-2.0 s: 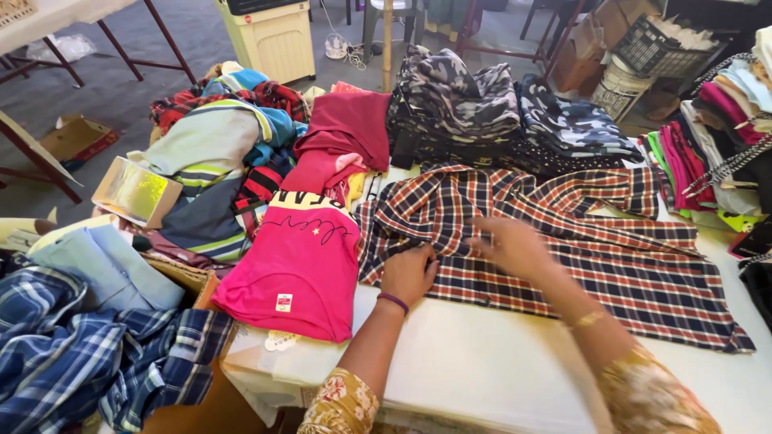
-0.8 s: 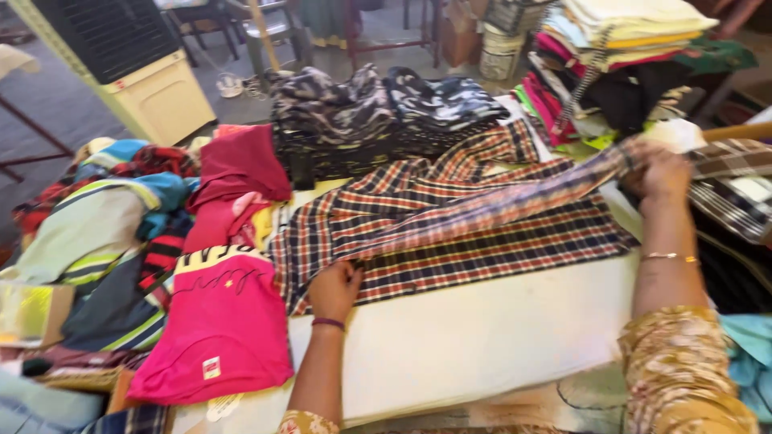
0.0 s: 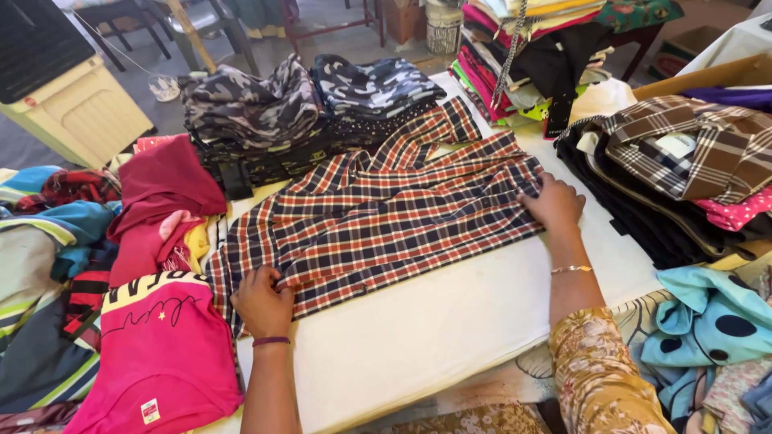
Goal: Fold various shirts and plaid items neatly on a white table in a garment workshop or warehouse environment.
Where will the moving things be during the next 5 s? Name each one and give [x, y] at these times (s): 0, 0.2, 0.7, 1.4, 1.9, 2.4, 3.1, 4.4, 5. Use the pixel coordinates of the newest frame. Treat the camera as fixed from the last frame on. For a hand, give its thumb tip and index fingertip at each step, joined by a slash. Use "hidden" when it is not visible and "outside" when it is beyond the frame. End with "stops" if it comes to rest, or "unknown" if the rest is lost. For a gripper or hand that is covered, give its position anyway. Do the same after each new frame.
left hand: [281, 286]/[277, 277] [282, 287]/[276, 279] [280, 290]/[282, 286] [369, 238]/[377, 224] [360, 206]/[359, 206] [376, 246]/[370, 221] [375, 239]/[363, 215] [355, 231]/[353, 227] [355, 229]/[329, 202]
right hand: [514, 199]/[541, 174] [519, 202]/[543, 189] [540, 159]/[555, 137] [416, 233]/[402, 220] [416, 239]/[399, 223] [445, 215]/[448, 188] [419, 223]/[417, 200] [418, 154]/[412, 146] [383, 108]/[382, 109]

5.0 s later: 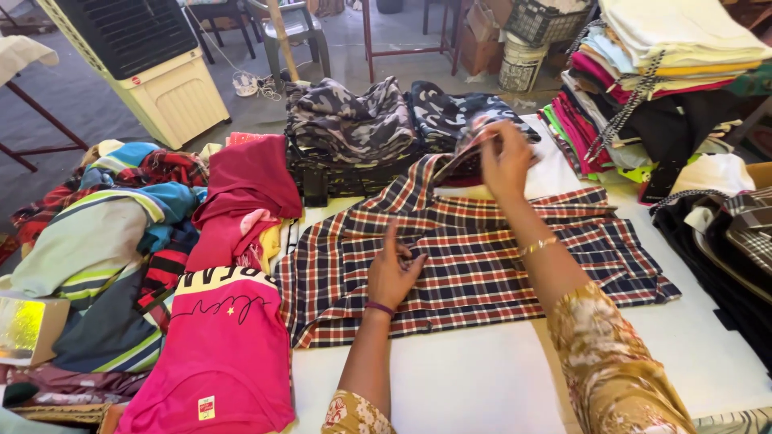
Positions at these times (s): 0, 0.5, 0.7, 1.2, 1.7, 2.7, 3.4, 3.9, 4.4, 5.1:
red, navy and white plaid shirt: [458, 251] [460, 267] [459, 271] [465, 269] [475, 272] [480, 274] [473, 271] [467, 274] [472, 277] [474, 279]
left hand: [424, 258]/[401, 225] [347, 241]/[381, 229] [354, 250]/[370, 226] [447, 287]/[444, 257] [466, 431]/[438, 409] [288, 241]/[290, 238] [310, 248]/[308, 240] [300, 249]/[295, 241] [331, 244]/[326, 246] [339, 244]/[330, 247]
right hand: [480, 141]/[479, 141] [507, 234]/[499, 205] [550, 223]/[545, 209] [565, 240]/[557, 224] [591, 239]/[582, 225] [621, 244]/[612, 237] [541, 233]/[541, 217] [549, 233]/[566, 214] [525, 249]/[535, 225] [462, 380]/[454, 380]

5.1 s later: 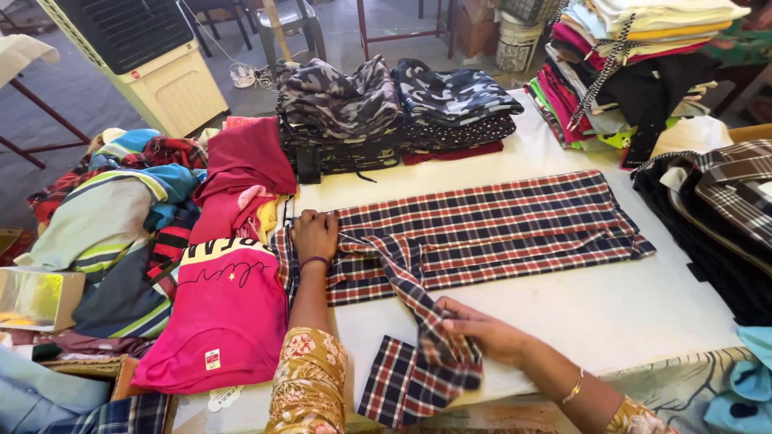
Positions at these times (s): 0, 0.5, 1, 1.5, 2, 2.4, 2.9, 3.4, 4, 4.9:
left hand: [333, 216]/[326, 220] [333, 217]/[326, 221] [327, 210]/[326, 221] [328, 229]/[330, 226] [332, 217]/[327, 214] [330, 220]/[329, 213] [355, 217]/[353, 211] [348, 229]/[361, 223] [319, 244]/[319, 240] [356, 239]/[339, 212]
right hand: [439, 323]/[434, 326] [542, 371]/[508, 315] [568, 230]/[585, 204] [602, 263]/[596, 246] [642, 169]/[648, 165] [617, 206]/[628, 188] [608, 204]/[623, 182] [531, 190]/[532, 174] [456, 234]/[452, 210] [416, 262]/[417, 232]

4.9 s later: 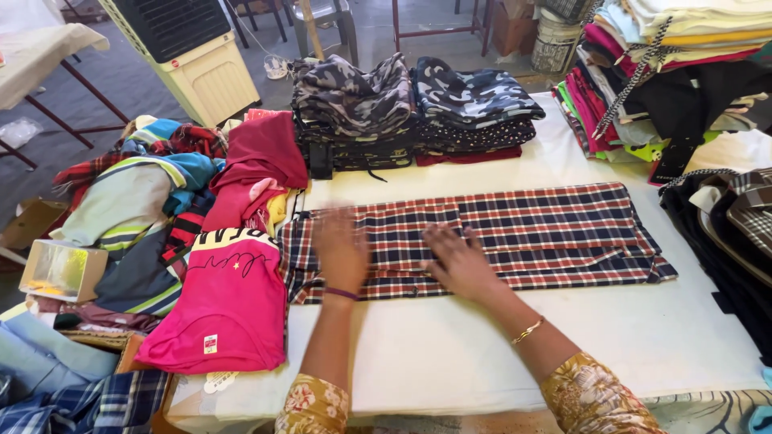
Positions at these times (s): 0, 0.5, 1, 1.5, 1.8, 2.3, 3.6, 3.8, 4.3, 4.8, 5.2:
red, navy and white plaid shirt: [470, 244] [470, 244] [463, 244] [459, 247] [430, 243] [381, 243] [454, 234] [447, 232] stops
left hand: [364, 234]/[350, 206] [421, 258]/[409, 228] [421, 256]/[411, 227] [396, 233]/[396, 218] [340, 211]/[357, 203] [339, 229]/[335, 212] [405, 244]/[389, 228] [425, 289]/[417, 268] [389, 253]/[391, 254] [403, 260]/[388, 244] [383, 247]/[387, 245]
right hand: [423, 262]/[427, 232] [461, 233]/[472, 209] [579, 212]/[606, 198] [618, 228]/[638, 227] [520, 174]/[531, 137] [444, 188]/[438, 170] [529, 202]/[544, 183] [501, 232]/[511, 204] [494, 239]/[506, 204] stops

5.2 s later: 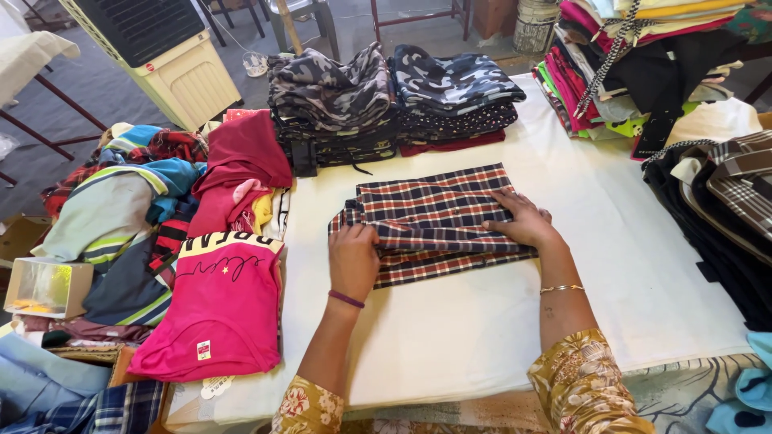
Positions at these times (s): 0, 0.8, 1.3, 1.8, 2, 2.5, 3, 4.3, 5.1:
left hand: [370, 244]/[374, 242] [379, 279]/[369, 265] [371, 285]/[369, 278] [344, 240]/[346, 242] [365, 229]/[353, 222] [368, 222]/[353, 217] [362, 224]/[359, 219] [403, 203]/[392, 187] [438, 206]/[425, 187]
right hand: [481, 229]/[493, 192] [482, 229]/[497, 192] [482, 231]/[495, 192] [480, 229]/[497, 190] [463, 220]/[473, 191] [446, 238]/[456, 198] [498, 265]/[486, 241] [492, 215]/[509, 195] [494, 206]/[486, 192]

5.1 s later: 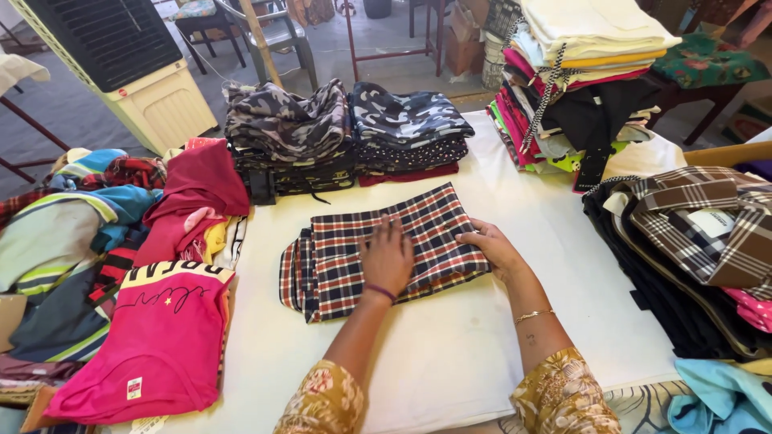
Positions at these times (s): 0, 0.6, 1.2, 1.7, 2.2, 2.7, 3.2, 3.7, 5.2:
red, navy and white plaid shirt: [386, 253] [389, 250] [383, 255] [345, 265] [350, 258] [353, 256] [351, 258] [357, 260] [384, 272]
left hand: [405, 236]/[393, 216] [387, 227]/[381, 213] [436, 321]/[397, 269] [438, 336]/[406, 298] [328, 253]/[318, 251] [325, 250]/[326, 242] [407, 279]/[383, 239] [419, 301]/[385, 249] [340, 254]/[318, 235]
right hand: [459, 237]/[453, 222] [457, 239]/[452, 218] [452, 234]/[447, 207] [331, 293]/[312, 251] [360, 287]/[356, 255] [352, 295]/[352, 259] [393, 239]/[392, 217] [372, 223]/[378, 212] [417, 246]/[425, 219]

